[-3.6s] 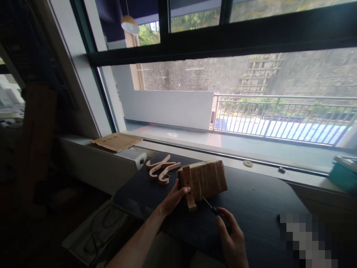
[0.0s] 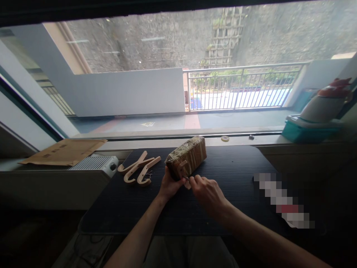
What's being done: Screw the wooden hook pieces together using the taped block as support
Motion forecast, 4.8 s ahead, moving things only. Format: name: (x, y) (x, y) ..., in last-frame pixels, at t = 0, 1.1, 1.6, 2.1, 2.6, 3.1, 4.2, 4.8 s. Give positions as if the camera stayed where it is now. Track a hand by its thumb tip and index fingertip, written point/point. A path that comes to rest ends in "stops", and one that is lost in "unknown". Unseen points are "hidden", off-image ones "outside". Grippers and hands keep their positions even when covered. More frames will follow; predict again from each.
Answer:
right hand: (196, 184)/(193, 186) (199, 186)/(193, 186) (197, 185)/(191, 181) (193, 181)/(191, 181) (192, 184)/(190, 183) (193, 184)/(194, 177) (196, 185)/(191, 186) (191, 184)/(192, 177)

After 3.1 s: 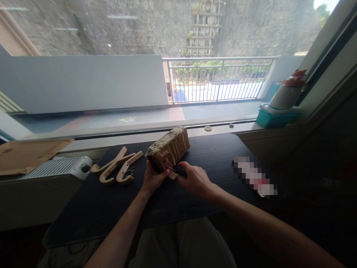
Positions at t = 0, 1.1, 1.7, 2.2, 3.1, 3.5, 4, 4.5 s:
right hand: (177, 175)/(178, 168) (180, 174)/(175, 176) (175, 175)/(176, 168) (178, 171)/(176, 171) (176, 171)/(176, 173) (174, 171)/(177, 172) (176, 173)/(173, 172) (176, 173)/(175, 169)

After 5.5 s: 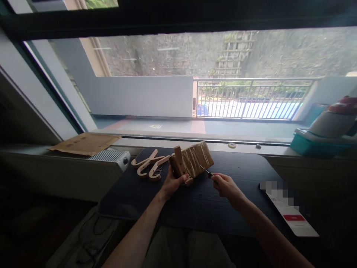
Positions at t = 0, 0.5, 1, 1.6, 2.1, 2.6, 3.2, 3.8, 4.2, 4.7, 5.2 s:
wooden hook piece: (182, 165) (180, 166) (181, 166) (181, 167) (180, 167) (180, 168) (186, 178) (189, 177) stops
black-handled screwdriver: (210, 174) (200, 182) (200, 184) (202, 176) (201, 176) (191, 174) (191, 178) (196, 187) (200, 188) (200, 186) (198, 184)
left hand: (187, 175)/(180, 163) (183, 175)/(177, 163) (183, 176)/(178, 164) (183, 176)/(177, 163) (183, 176)/(178, 163) (182, 176)/(179, 164) (187, 181)/(179, 167) (190, 182)/(182, 170) stops
right hand: (210, 177)/(206, 180) (201, 186)/(198, 182) (200, 186)/(196, 182) (202, 180)/(198, 174) (202, 179)/(196, 174) (193, 175)/(187, 174) (195, 183)/(190, 182) (201, 193)/(194, 185) (202, 192)/(199, 182) (201, 189)/(198, 187) (206, 190)/(200, 186)

